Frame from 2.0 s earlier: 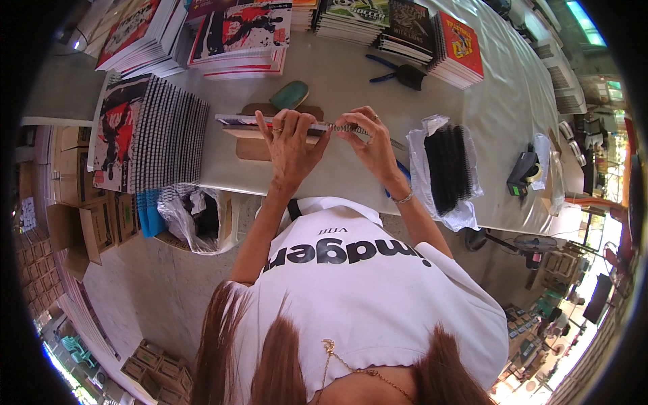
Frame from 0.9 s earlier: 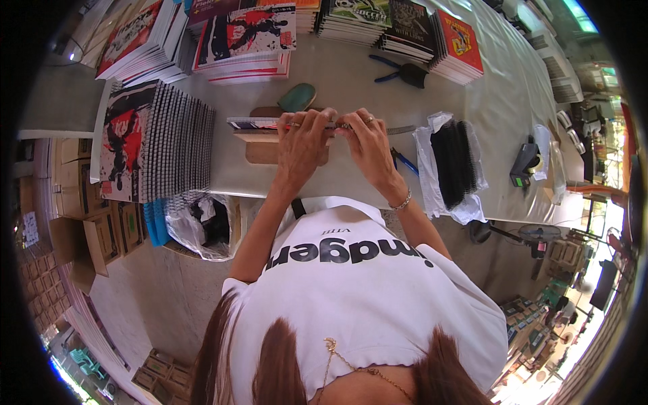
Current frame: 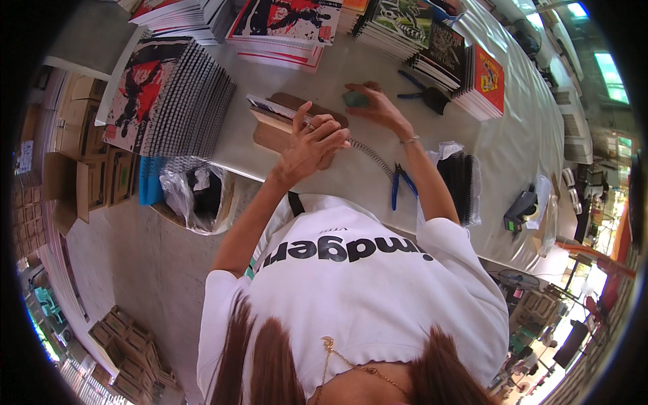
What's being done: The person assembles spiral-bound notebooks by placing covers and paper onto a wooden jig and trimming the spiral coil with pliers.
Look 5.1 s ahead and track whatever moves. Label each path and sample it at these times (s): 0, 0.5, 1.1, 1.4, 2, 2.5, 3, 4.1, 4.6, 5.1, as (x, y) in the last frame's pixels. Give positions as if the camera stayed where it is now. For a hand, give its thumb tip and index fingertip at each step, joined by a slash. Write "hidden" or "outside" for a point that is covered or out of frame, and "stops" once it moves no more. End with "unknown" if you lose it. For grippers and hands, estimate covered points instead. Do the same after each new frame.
teal rubber pad: (355, 99) (366, 123) (351, 132) (346, 130) (330, 147) (313, 124) (301, 128) (278, 93) (293, 77) (312, 87)
red and black illustrated notebook: (295, 119) (297, 117) (294, 121) (293, 124) (291, 124) (288, 123) (291, 123) (293, 123) (298, 117) (317, 129)
black spiral coil: (375, 155) (381, 145) (372, 151) (360, 160) (361, 166) (352, 153) (344, 151) (313, 128) (309, 118) (328, 124)
left hand: (340, 147)/(345, 134) (342, 142)/(332, 121) (328, 143)/(315, 126) (322, 144)/(312, 129) (322, 147)/(304, 111) (319, 146)/(293, 104) (286, 122)/(268, 103) (273, 116)/(259, 90) (275, 108)/(267, 89) (283, 133)/(278, 124)
right hand: (350, 112)/(348, 87) (380, 131)/(352, 116) (356, 149)/(339, 126) (350, 155)/(334, 132) (337, 155)/(319, 130) (320, 154)/(300, 127) (305, 131)/(289, 111) (280, 103)/(275, 93) (286, 87)/(290, 68) (387, 181)/(408, 169)

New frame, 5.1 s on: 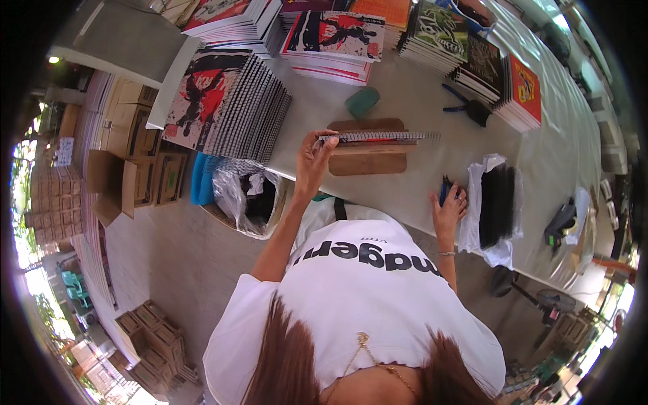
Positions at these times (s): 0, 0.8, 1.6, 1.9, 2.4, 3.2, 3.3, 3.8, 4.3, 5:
blue-handled cutting pliers: (446, 189) (326, 166) (441, 177) (450, 173) (450, 164) hidden hidden hidden (451, 176) (451, 176)
red and black illustrated notebook: (370, 140) (371, 138) (369, 138) (263, 65) (197, 96) (205, 94) stops
red and black illustrated notebook: (335, 34) (335, 34) (335, 34) (335, 34) (335, 34) (333, 31) (334, 31) (340, 34) (455, 116) (336, 132)
black spiral coil: (380, 136) (383, 135) (377, 134) (233, 23) (224, 103) (229, 98) (229, 98) (229, 98) (229, 98) hidden
left hand: (338, 143)/(333, 134) (331, 142)/(337, 132) (330, 140)/(337, 128) (191, 95)/(190, 83) (152, 120)/(154, 116) (168, 114)/(161, 112) (194, 103)/(181, 90) (235, 102)/(223, 73) (300, 137)/(298, 114) (308, 138)/(293, 106)
right hand: (434, 193)/(453, 181) (328, 170)/(335, 150) (434, 171)/(444, 164) (445, 164)/(456, 159) (444, 161)/(455, 155) (378, 35)/(383, 39) (375, 37)/(379, 40) (380, 42)/(384, 42) (452, 131)/(465, 114) (499, 166)/(511, 155)

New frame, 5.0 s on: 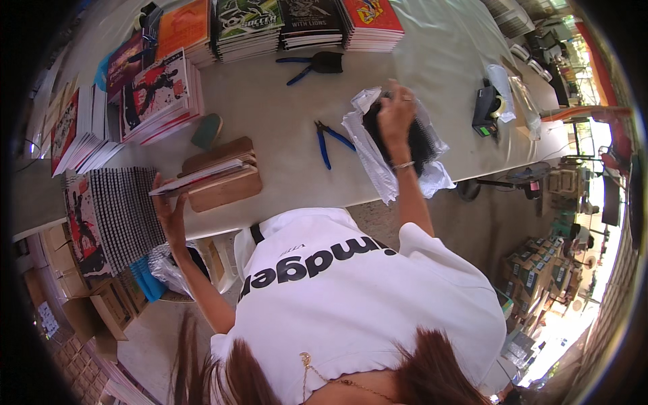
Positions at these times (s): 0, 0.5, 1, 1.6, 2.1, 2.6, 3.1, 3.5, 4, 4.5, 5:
teal rubber pad: (207, 131) (207, 131) (207, 131) (207, 131) (207, 131) (207, 131) (218, 126) (241, 128) (252, 158) (247, 181) (225, 170)
red and black illustrated notebook: (200, 175) (206, 173) (190, 183) (177, 193) (169, 195) (171, 191) (167, 196) (169, 199) (178, 194) (175, 195) (171, 199)
black spiral coil: hidden (419, 111) (335, 104) (283, 145) (277, 147) (288, 168) (285, 167) (285, 155) (285, 155) (281, 171) (278, 189)
left hand: (186, 193)/(159, 174) (169, 185)/(162, 170) (261, 165)/(233, 150) (257, 157)/(240, 152) (251, 160)/(240, 146) (251, 176)/(254, 160) (260, 175)/(255, 161) (260, 174)/(252, 161) (244, 171)/(220, 166) (240, 178)/(220, 172) (234, 179)/(212, 167)
right hand: (384, 100)/(390, 83) (415, 111)/(416, 110) (330, 110)/(322, 100) (273, 148)/(263, 144) (266, 154)/(265, 147) (261, 146)/(261, 147) (224, 141)/(208, 126) (248, 122)/(239, 118) (269, 160)/(246, 154) (275, 187)/(241, 176) (244, 182)/(226, 170)

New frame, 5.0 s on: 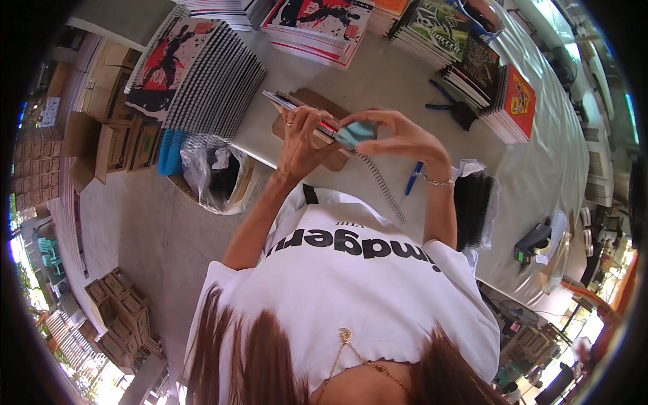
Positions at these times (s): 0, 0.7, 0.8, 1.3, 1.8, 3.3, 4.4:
teal rubber pad: (356, 134) (347, 137) (349, 132) (370, 125) (365, 124) (336, 108) (322, 98)
black spiral coil: (380, 182) (374, 171) (374, 172) (383, 155) (380, 157) (362, 146) (345, 129)
left hand: (336, 141)/(330, 117) (336, 144)/(331, 115) (335, 143)/(331, 118) (340, 137)/(329, 120) (342, 138)/(332, 121) (315, 119)/(302, 101) (309, 117)/(294, 96)
right hand: (361, 156)/(345, 131) (353, 154)/(337, 127) (355, 145)/(339, 124) (391, 138)/(363, 117) (374, 133)/(362, 119) (332, 129)/(327, 108) (320, 108)/(319, 97)

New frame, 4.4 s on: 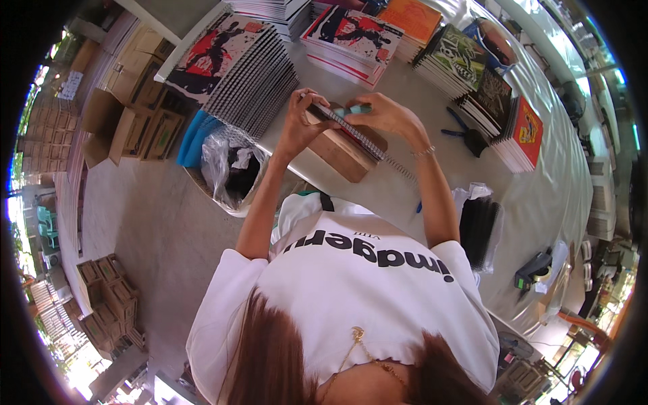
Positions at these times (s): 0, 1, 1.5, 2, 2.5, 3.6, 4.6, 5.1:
teal rubber pad: (351, 110) (339, 109) (334, 102) (336, 101) (327, 95) (369, 119) stops
blue-handled cutting pliers: (419, 207) (419, 207) (419, 207) hidden hidden (394, 176) (377, 188) (435, 200)
red and black illustrated notebook: (345, 132) (343, 130) (345, 128) (347, 128) (346, 128) (367, 141) stops
black spiral coil: (368, 143) (360, 139) (360, 136) (357, 132) (353, 130) (378, 141) stops
left hand: (336, 128)/(324, 107) (324, 114)/(318, 94) (318, 111)/(317, 90) (320, 110)/(321, 87) (315, 110)/(318, 89) (329, 137)/(335, 128) (328, 144)/(333, 123) (314, 143)/(311, 121)
right hand: (347, 121)/(346, 111) (344, 119)/(336, 107) (343, 111)/(341, 102) (342, 106)/(341, 101) (336, 93)/(329, 95) (380, 179)/(410, 163) (370, 198)/(381, 181) (358, 146)/(349, 132)

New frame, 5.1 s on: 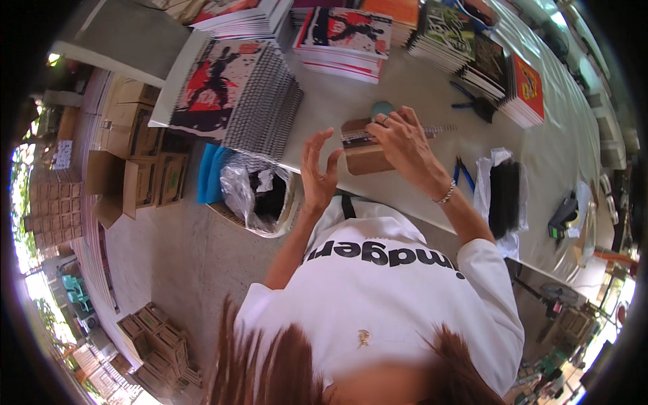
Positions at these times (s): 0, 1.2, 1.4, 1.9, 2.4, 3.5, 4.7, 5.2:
red and black illustrated notebook: (383, 135) (223, 93) (225, 90) (218, 94) (210, 89) stops
red and black illustrated notebook: (345, 30) (345, 30) (345, 30) (345, 30) (343, 36) (376, 134) (370, 126) (363, 129)
black spiral coil: (395, 133) (250, 105) (252, 102) (245, 98) (237, 94) stops
left hand: (337, 151)/(329, 130) (177, 104)/(181, 96) (181, 103)/(183, 96) (175, 111)/(177, 100) (149, 134)/(145, 123) (338, 148)/(318, 120) (394, 154)/(382, 127) (414, 145)/(399, 135)
right hand: (381, 142)/(368, 131) (266, 37)/(266, 35) (270, 35)/(265, 35) (325, 25)/(325, 20) (378, 43)/(381, 47) (414, 153)/(417, 128) (511, 179)/(515, 179) (516, 178)/(520, 178)

